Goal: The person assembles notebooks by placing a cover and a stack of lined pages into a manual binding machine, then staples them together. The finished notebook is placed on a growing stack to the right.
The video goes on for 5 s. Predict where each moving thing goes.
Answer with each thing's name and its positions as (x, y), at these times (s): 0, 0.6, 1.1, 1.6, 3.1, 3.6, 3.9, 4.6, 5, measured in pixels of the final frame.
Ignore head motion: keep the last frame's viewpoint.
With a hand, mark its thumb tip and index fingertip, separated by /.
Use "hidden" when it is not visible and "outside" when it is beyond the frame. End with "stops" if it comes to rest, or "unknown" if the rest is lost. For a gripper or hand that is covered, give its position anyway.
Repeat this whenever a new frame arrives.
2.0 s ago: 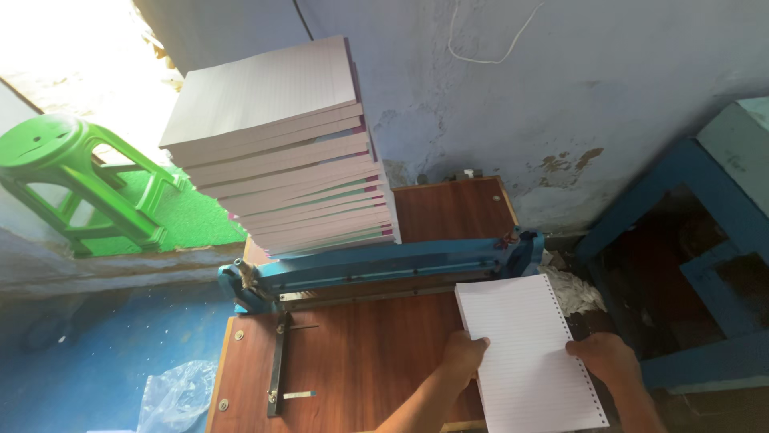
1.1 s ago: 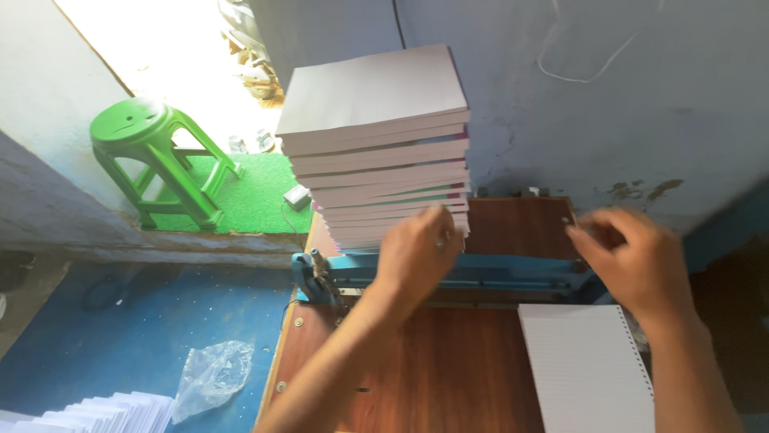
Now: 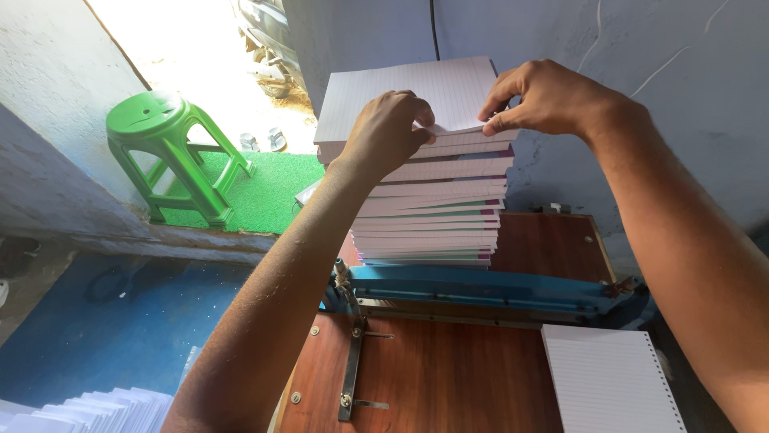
bundle of lined pages: (408, 91) (408, 91) (411, 93) (412, 92) (415, 92) (417, 92) (416, 90) (420, 74) (418, 68)
left hand: (431, 137)/(427, 126) (431, 140)/(428, 129) (433, 136)/(428, 129) (425, 120)/(425, 125) (433, 131)/(431, 133) (436, 133)/(433, 131) (432, 121)/(427, 125) (391, 112)/(393, 90) (338, 88)/(334, 84)
right hand: (486, 136)/(487, 118) (485, 129)/(491, 119) (486, 135)/(490, 122) (484, 138)/(489, 119) (489, 122)/(494, 109) (490, 118)/(493, 110) (489, 111)/(492, 106) (494, 57)/(487, 51) (493, 33)/(489, 23)

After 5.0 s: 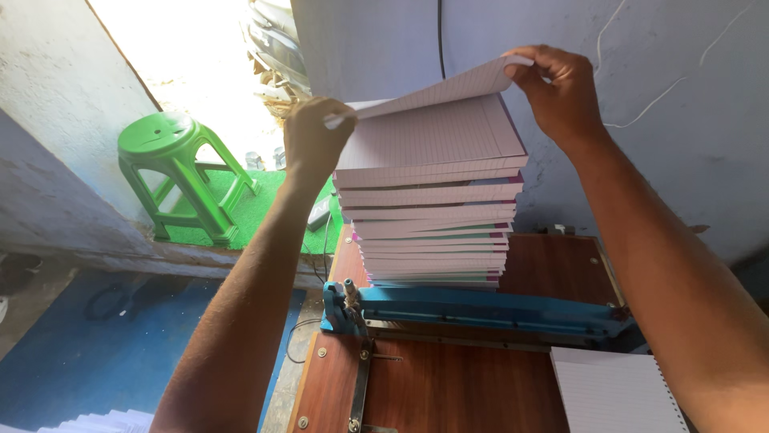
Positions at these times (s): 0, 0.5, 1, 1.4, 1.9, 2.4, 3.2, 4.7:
bundle of lined pages: (430, 95) (461, 63) (477, 256) (471, 368) (459, 383) stops
left hand: (355, 115)/(350, 110) (356, 47)/(345, 33) (391, 239)/(388, 232) (409, 360)/(408, 356) (398, 376)/(394, 360) (391, 373)/(396, 370) (390, 373)/(390, 355) (385, 370)/(395, 364)
right hand: (509, 67)/(505, 58) (596, 11)/outside (601, 225)/(598, 223) (554, 367)/(547, 353) (535, 383)/(529, 362) (530, 377)/(523, 369) (538, 381)/(526, 365) (539, 376)/(536, 367)

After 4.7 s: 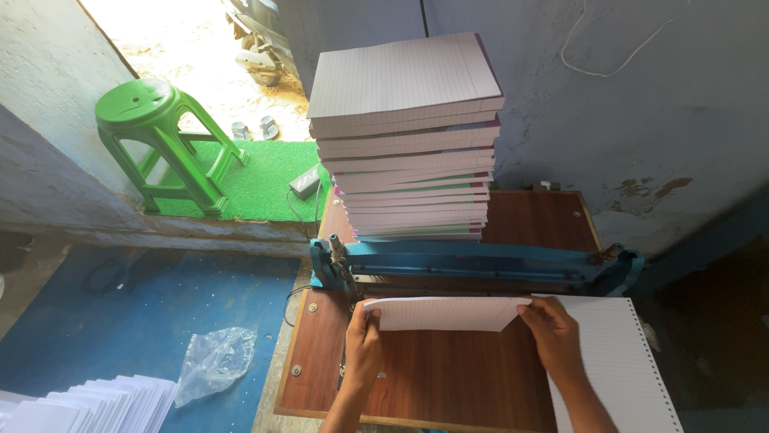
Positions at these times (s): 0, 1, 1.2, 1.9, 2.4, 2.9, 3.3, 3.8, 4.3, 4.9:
bundle of lined pages: (446, 314) (439, 336) (438, 332) (422, 325) (422, 325) (422, 324) (424, 326) (418, 328) stops
left hand: (374, 312)/(384, 306) (372, 364)/(388, 337) (376, 354)/(372, 321) (376, 360)/(382, 359) (375, 360)/(379, 360) (375, 359)/(378, 358) (375, 359)/(379, 359) (372, 360)/(375, 360) stops
right hand: (520, 309)/(517, 303) (508, 365)/(507, 360) (505, 368)/(510, 356) (486, 352)/(489, 339) (486, 353)/(491, 340) (470, 372)/(479, 342) (470, 368)/(477, 352) (462, 369)/(473, 347) (460, 368)/(470, 353) (459, 367)/(468, 351)

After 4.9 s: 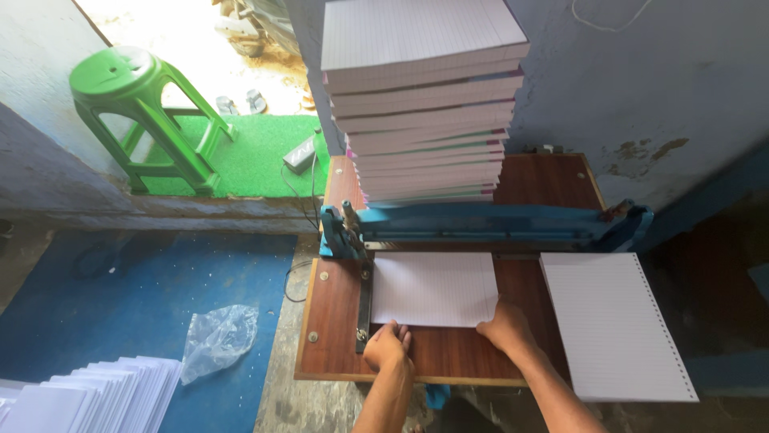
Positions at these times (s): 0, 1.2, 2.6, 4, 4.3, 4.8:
bundle of lined pages: (434, 289) (436, 293) (475, 276) (619, 317) stops
left hand: (391, 324)/(393, 324) (391, 325)/(393, 327) (464, 288)/(469, 276) (577, 291)/(578, 299) (578, 290)/(576, 297) (595, 294)/(582, 294)
right hand: (480, 324)/(487, 309) (497, 316)/(501, 309) (545, 295)/(526, 292) (665, 311)/(661, 310) (660, 312)/(665, 304) (662, 310)/(664, 305)

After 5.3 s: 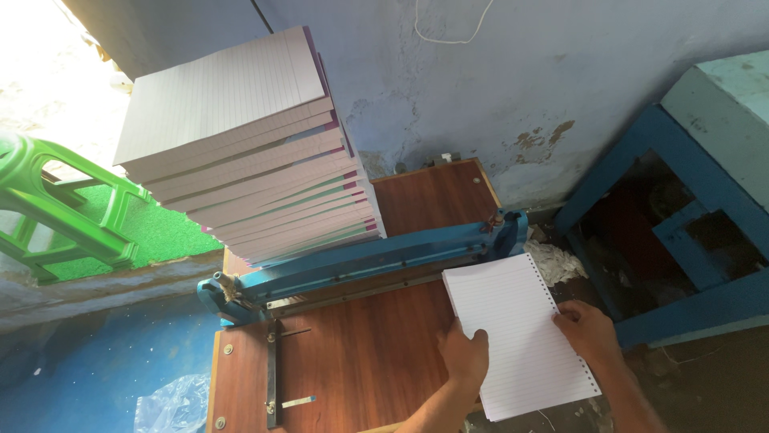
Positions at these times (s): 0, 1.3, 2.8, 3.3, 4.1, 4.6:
bundle of lined pages: (520, 334) (480, 341) stops
lined pages with printed cover: (222, 95) (222, 95) (209, 94) (213, 95) (203, 95) (224, 56)
left hand: (480, 334)/(466, 319) (326, 254)/(321, 248) (248, 126)/(229, 86) (247, 105)/(233, 92) (226, 88)/(218, 97) (107, 102)/(98, 90)
right hand: (556, 319)/(560, 309) (422, 221)/(424, 205) (300, 79)/(291, 89) (293, 57)/(277, 64) (243, 53)/(234, 37) (257, 8)/(255, 1)

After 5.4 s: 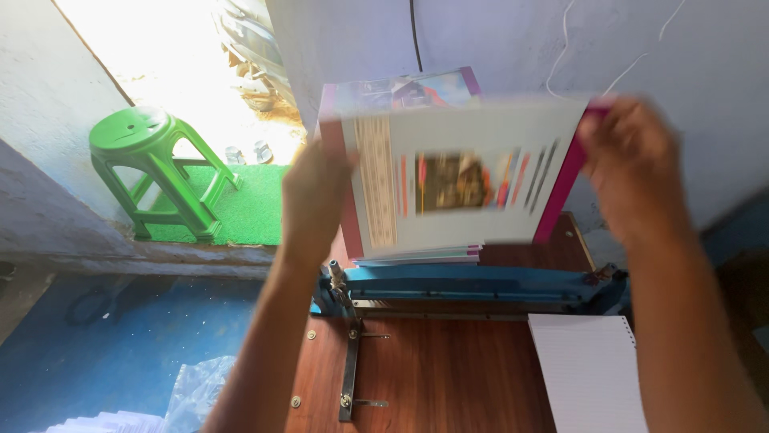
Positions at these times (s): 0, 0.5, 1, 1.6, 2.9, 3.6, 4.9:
lined pages with printed cover: (457, 178) (439, 312) (435, 321) (437, 321) (438, 325) (435, 356) (423, 347)
left hand: (352, 162)/(347, 164) (375, 306)/(379, 300) (370, 317)/(371, 301) (369, 315)/(377, 309) (373, 317)/(378, 313) (369, 388)/(385, 362) (373, 388)/(379, 386)
right hand: (586, 123)/(591, 114) (509, 298)/(505, 296) (503, 315)/(497, 295) (503, 312)/(492, 306) (530, 317)/(512, 320) (508, 385)/(506, 382) (485, 374)/(488, 366)

